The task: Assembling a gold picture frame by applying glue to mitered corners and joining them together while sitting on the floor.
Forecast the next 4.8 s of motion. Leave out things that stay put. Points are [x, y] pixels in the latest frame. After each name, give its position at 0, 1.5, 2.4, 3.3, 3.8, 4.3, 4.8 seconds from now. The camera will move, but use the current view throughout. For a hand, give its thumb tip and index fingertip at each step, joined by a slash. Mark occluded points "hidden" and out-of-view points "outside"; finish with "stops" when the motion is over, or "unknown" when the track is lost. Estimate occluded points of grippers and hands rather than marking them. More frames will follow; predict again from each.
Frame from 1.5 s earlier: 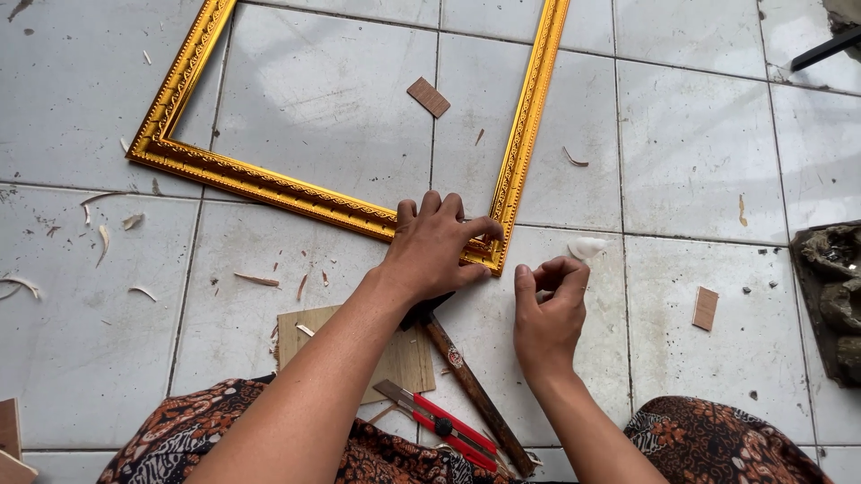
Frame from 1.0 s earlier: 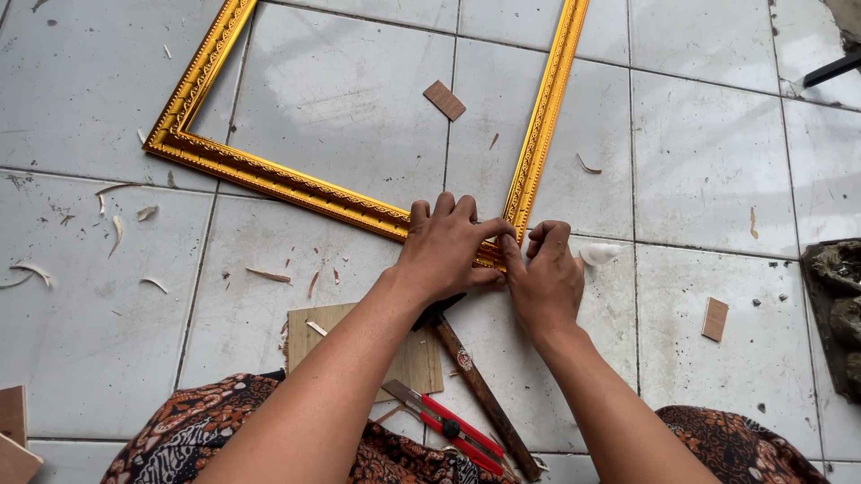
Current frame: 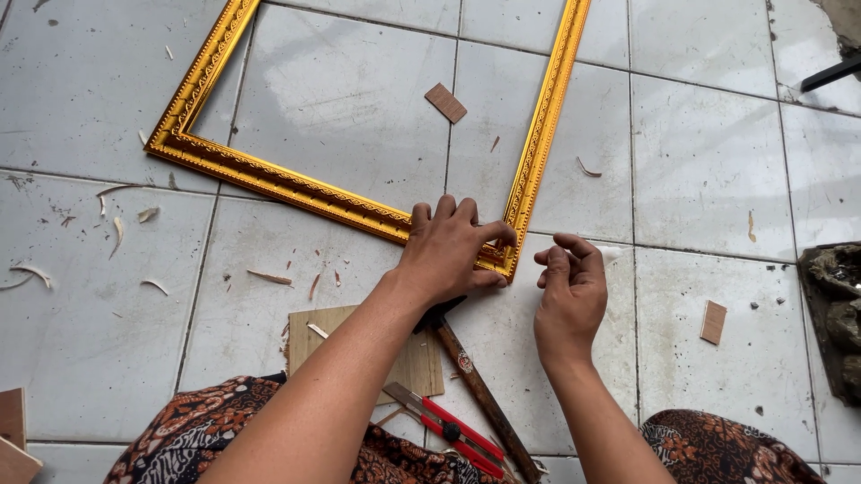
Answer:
gold picture frame: [387, 89] [393, 90] [403, 81] [412, 41] [441, 13] [386, 66] [374, 50]
small white glue bottle: [608, 253] [608, 253] [608, 253] [638, 257] [675, 253] stops
left hand: [503, 278]/[507, 236] [510, 276]/[507, 243] [509, 235]/[466, 168] [432, 231]/[368, 211] [399, 182]/[357, 130] [423, 160]/[413, 112] [489, 207]/[463, 227]
right hand: [555, 242]/[554, 238] [552, 275]/[546, 294] [589, 276]/[582, 339] [609, 254]/[607, 242] [636, 248]/[635, 236] stops

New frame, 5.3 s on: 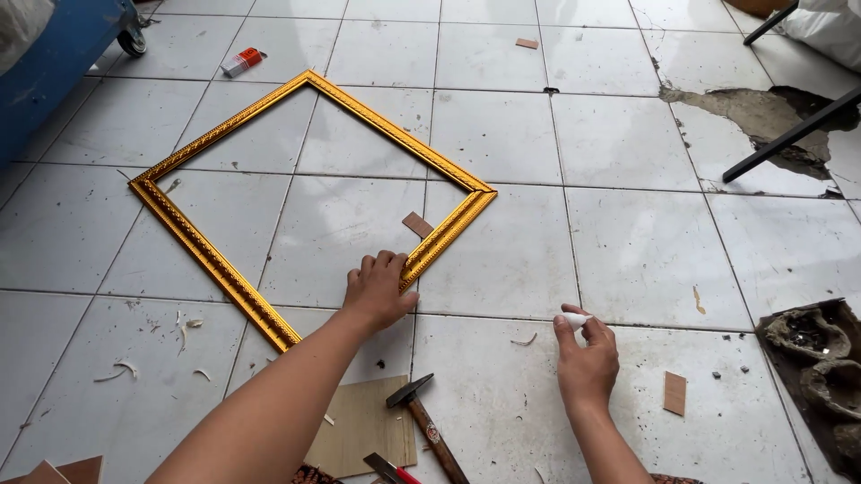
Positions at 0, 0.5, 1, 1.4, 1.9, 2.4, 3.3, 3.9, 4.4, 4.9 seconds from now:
gold picture frame: [309, 195] [328, 211] [339, 217] [332, 226] [330, 224] [326, 226] [329, 229] [327, 230] stops
small white glue bottle: [574, 320] [567, 323] [549, 329] [509, 325] [495, 317] [495, 317] [495, 317] [495, 317] [496, 328] [489, 361]
left hand: [409, 289]/[397, 256] [378, 325]/[395, 287] [362, 345]/[369, 315] [460, 350]/[450, 321] [465, 363]/[450, 322] [460, 357]/[464, 327] [456, 355]/[463, 325] [461, 355]/[469, 331] [455, 353]/[466, 332] [455, 351]/[467, 333]
right hand: [561, 316]/[559, 311] [553, 321]/[556, 311] [538, 329]/[541, 318] [503, 329]/[512, 317] [507, 342]/[531, 328] [486, 372]/[493, 338] [487, 365]/[498, 328] [509, 356]/[526, 335] [496, 342]/[505, 334] [497, 381]/[504, 373]

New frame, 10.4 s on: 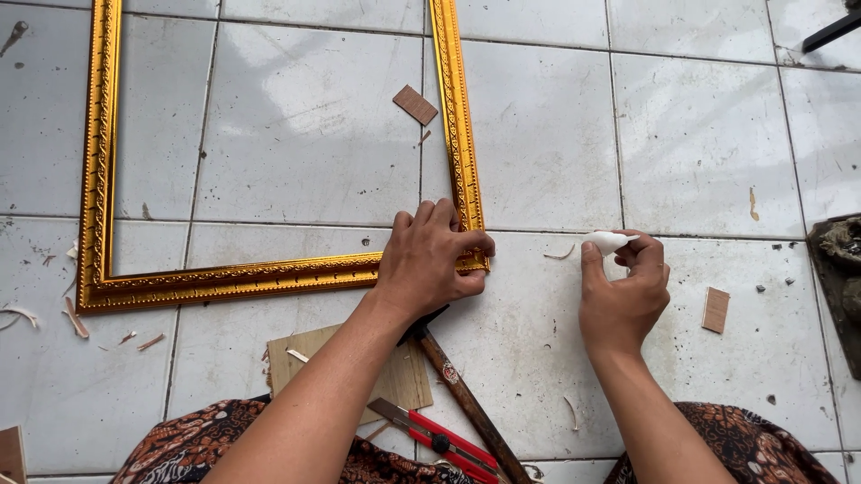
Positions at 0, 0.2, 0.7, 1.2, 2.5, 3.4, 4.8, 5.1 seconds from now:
gold picture frame: [278, 112] [279, 112] [279, 111] [279, 114] [281, 113] [331, 87] [352, 71] [349, 78]
left hand: [478, 271]/[484, 249] [484, 267]/[484, 250] [488, 265]/[483, 249] [486, 249]/[483, 247] [390, 270]/[420, 232] [402, 243]/[442, 230] [458, 268]/[451, 224] [469, 266]/[449, 238]
right hand: [589, 243]/[616, 236] [587, 253]/[617, 240] [550, 289]/[577, 274] [511, 303]/[528, 253] [520, 295]/[529, 258] [522, 296]/[528, 260] [469, 207]/[485, 174] [473, 210]/[472, 201]

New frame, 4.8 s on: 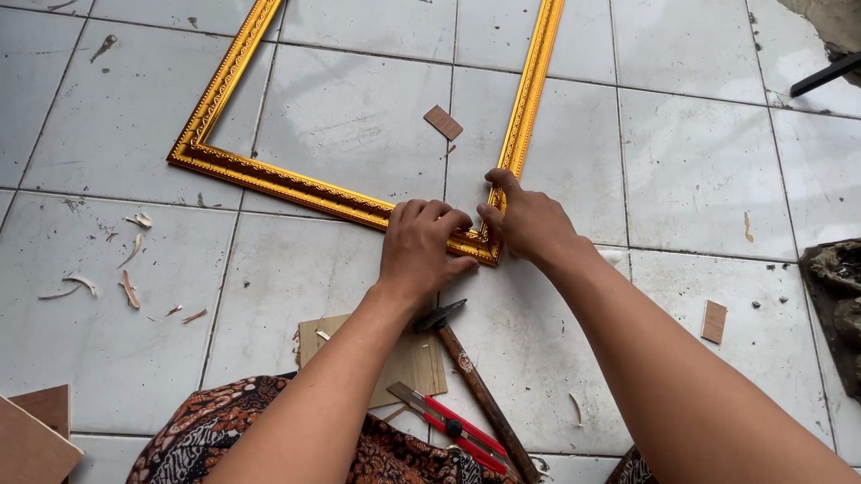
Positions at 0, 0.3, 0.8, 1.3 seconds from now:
gold picture frame: [390, 83] [387, 89] [389, 92] [371, 98]
right hand: [483, 205]/[498, 178] [487, 208]/[486, 202] [486, 205]/[486, 200] [494, 220]/[494, 186]

